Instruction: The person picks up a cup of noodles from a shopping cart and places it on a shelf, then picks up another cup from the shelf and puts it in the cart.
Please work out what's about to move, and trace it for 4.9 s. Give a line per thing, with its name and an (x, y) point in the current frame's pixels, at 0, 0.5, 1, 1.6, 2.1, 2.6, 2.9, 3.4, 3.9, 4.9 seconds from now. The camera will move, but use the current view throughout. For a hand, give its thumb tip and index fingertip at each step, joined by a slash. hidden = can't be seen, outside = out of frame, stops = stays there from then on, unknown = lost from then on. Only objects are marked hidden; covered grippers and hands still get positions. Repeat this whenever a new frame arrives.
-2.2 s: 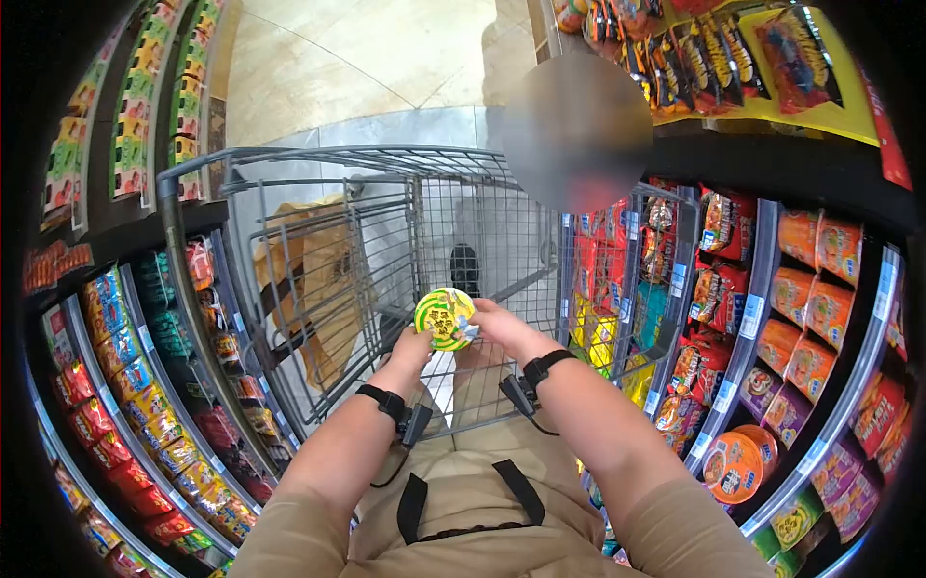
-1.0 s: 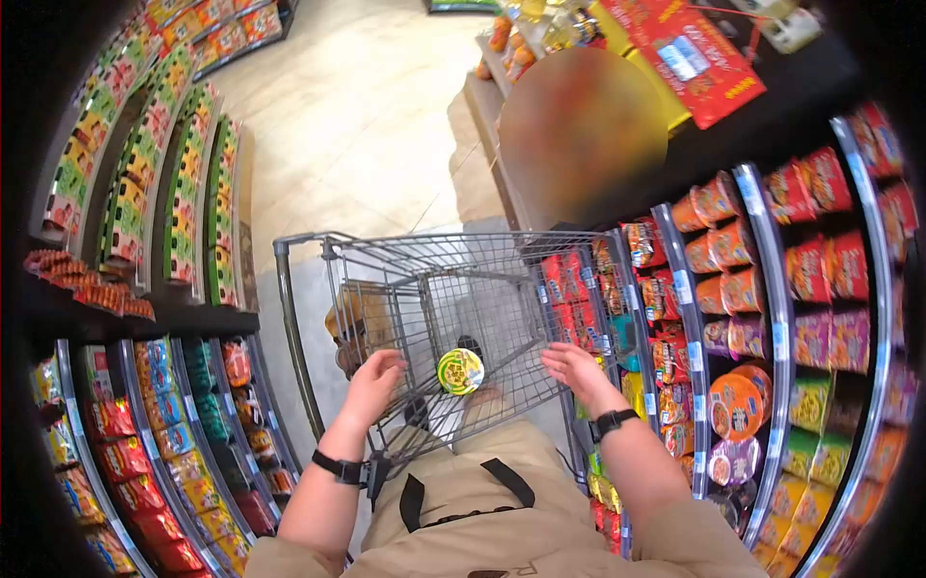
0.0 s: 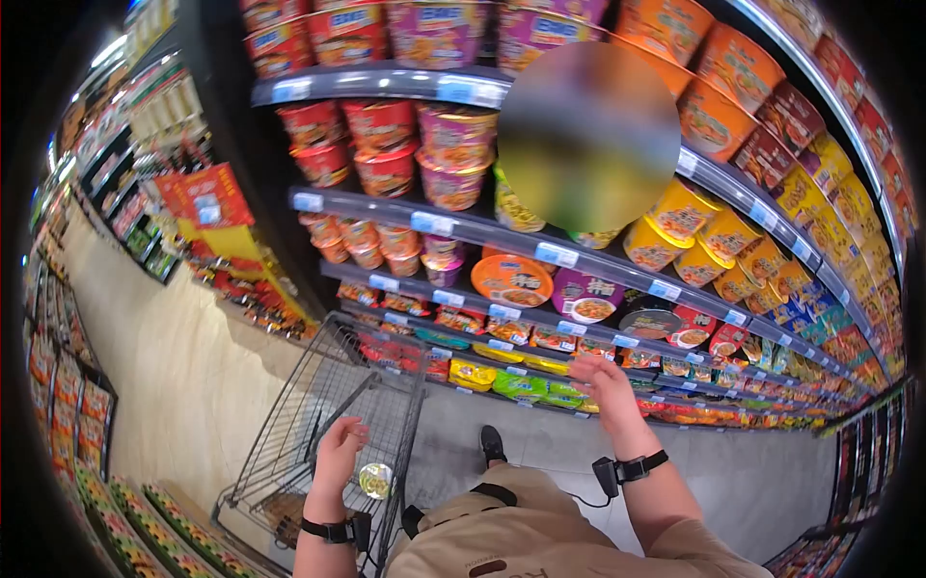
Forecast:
green and yellow noodle cup: (615, 182) (615, 182) (620, 191) (604, 183) (465, 240) (287, 446) (293, 511) (341, 510) (374, 493) (370, 486)
left hand: (357, 430)/(359, 421) (549, 242)/(555, 220) (593, 197)/(589, 144) (567, 228)/(561, 160) (430, 337)/(410, 250) (299, 527)/(257, 476) (306, 558)/(280, 526) (341, 529)/(339, 522) (377, 509)/(372, 508) (338, 518)/(333, 510)
right hand: (589, 375)/(578, 362) (665, 273)/(666, 222) (656, 247)/(658, 193) (661, 267)/(653, 200) (562, 304)/(527, 234) (358, 457)/(309, 416) (320, 516)/(289, 486) (335, 496)/(338, 493) (366, 484)/(370, 482) (365, 448)/(367, 444)

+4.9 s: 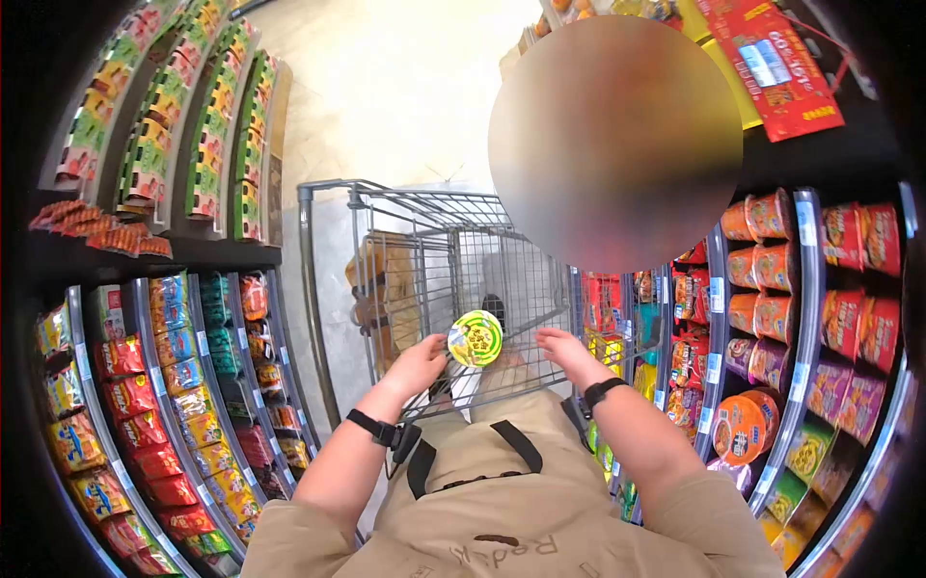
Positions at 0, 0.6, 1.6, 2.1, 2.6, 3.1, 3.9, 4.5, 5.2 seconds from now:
yellow tomato noodle cup: (780, 553) (780, 553) (780, 553) (780, 553) (772, 558) (780, 566) (759, 574) (643, 571) (446, 459)
left hand: (441, 358)/(441, 337) (426, 385)/(437, 367) (728, 521)/(737, 516) (774, 558)/(788, 549) (783, 542)/(792, 535) (778, 559)/(799, 544) outside/(765, 574) outside/(621, 572) (408, 476)/(413, 440)
right hand: (540, 341)/(537, 331) (612, 474)/(606, 465) (691, 576)/(705, 565) outside outside/(770, 570) outside outside/(755, 573) outside/(667, 554) (472, 490)/(474, 448)

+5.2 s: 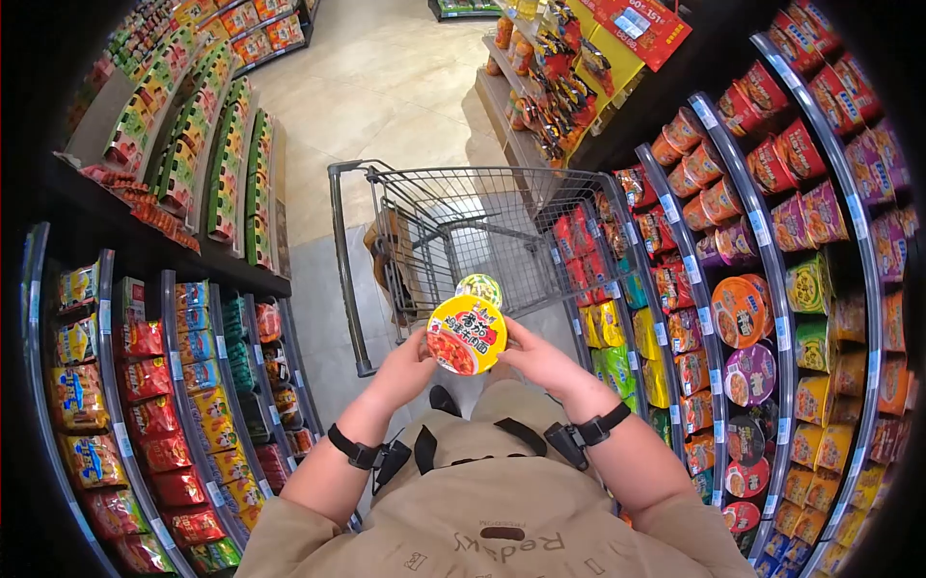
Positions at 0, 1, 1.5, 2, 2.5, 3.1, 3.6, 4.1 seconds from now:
yellow tomato noodle cup: (466, 334) (475, 294) stops
left hand: (433, 360)/(434, 328) (460, 301)/(452, 303) (456, 292)/(444, 292) (406, 291)/(407, 275) (416, 328)/(426, 313) (572, 396)/(583, 380) (673, 444)/(683, 430) (774, 407)/(789, 396)
right hand: (495, 353)/(490, 319) (501, 288)/(495, 279) (504, 283)/(497, 281) (556, 298)/(548, 291) (602, 421)/(597, 410) (642, 514)/(641, 501) (664, 553)/(666, 541) (749, 497)/(757, 479)

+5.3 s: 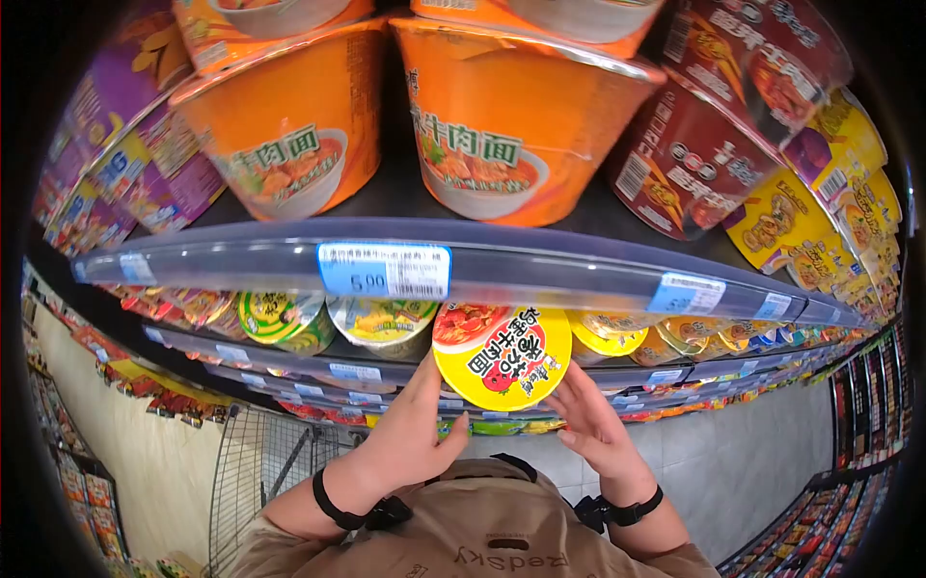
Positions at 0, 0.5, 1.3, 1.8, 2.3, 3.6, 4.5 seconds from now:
yellow tomato noodle cup: (502, 351) (548, 470) outside outside (247, 577) (319, 509) (313, 511)
left hand: (462, 420)/(448, 341) (502, 543)/(487, 492) outside outside outside/(239, 576) (318, 517)/(328, 520) outside
right hand: (559, 441)/(563, 357) (610, 521)/(598, 458) outside/(477, 546) outside/(290, 571) outside/(241, 555) (314, 501)/(318, 500) (289, 481)/(294, 481)

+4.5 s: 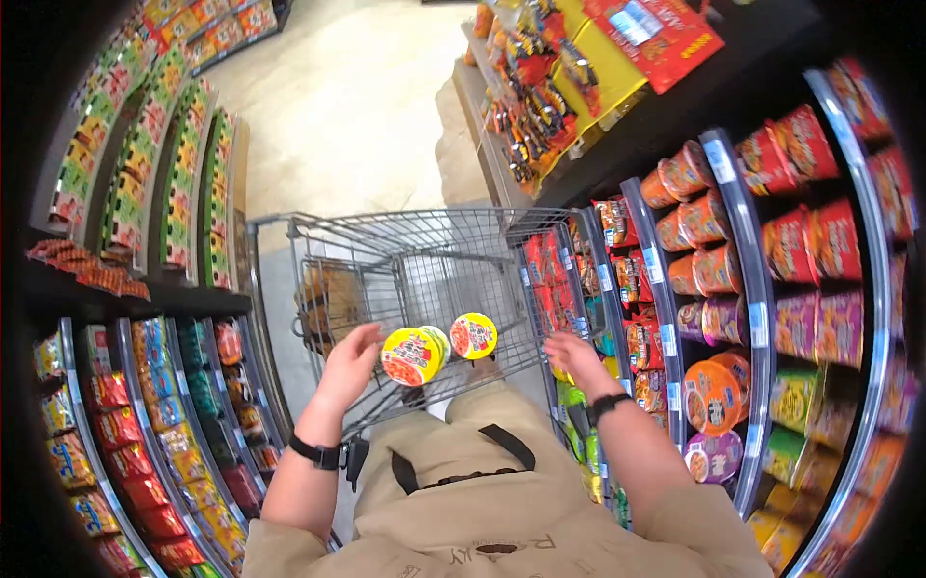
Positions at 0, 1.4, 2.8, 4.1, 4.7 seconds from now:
green and yellow noodle cup: (787, 454) (787, 454) (782, 460) (688, 577) outside
left hand: (374, 348)/(376, 328) (608, 519)/(623, 508) (774, 465)/(792, 429) outside/(692, 553) outside
right hand: (559, 340)/(550, 336) outside (771, 494)/(784, 474) outside outside/(646, 566)

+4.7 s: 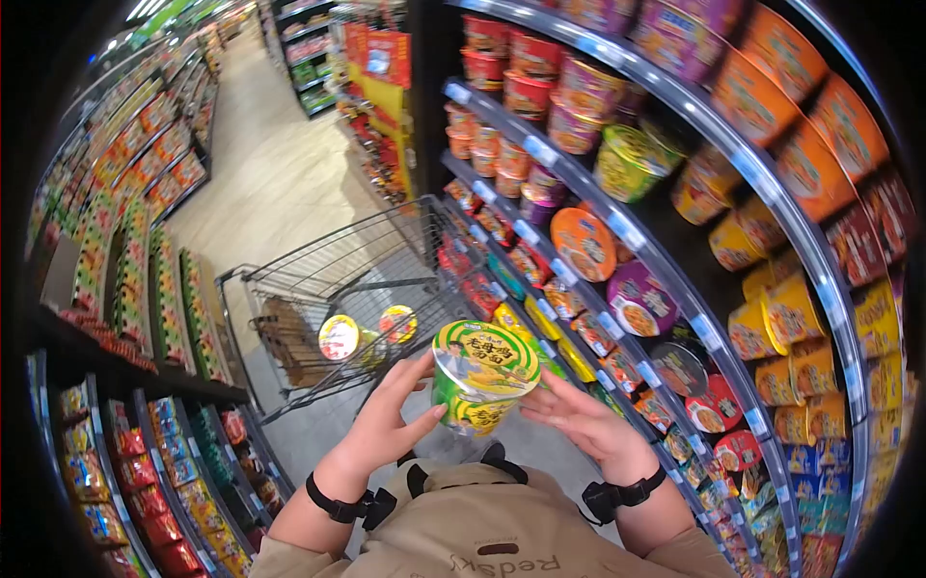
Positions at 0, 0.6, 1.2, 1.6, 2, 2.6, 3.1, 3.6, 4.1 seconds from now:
green and yellow noodle cup: (483, 373) (298, 355) (335, 302) (372, 288) (384, 304) (388, 313) stops
left hand: (439, 412)/(438, 350) (271, 391)/(268, 348) (313, 325)/(320, 302) (358, 301)/(362, 302) (381, 312)/(385, 319) (387, 319)/(389, 324) (364, 314)/(370, 319) (311, 367)/(319, 365) (341, 359)/(349, 355)
right hand: (555, 421)/(533, 366) (329, 386)/(326, 340) (358, 307)/(358, 286) (388, 279)/(383, 280) (395, 295)/(389, 294) (405, 309)/(398, 310) (415, 275)/(417, 278) (467, 337)/(462, 331) (525, 373)/(519, 369)

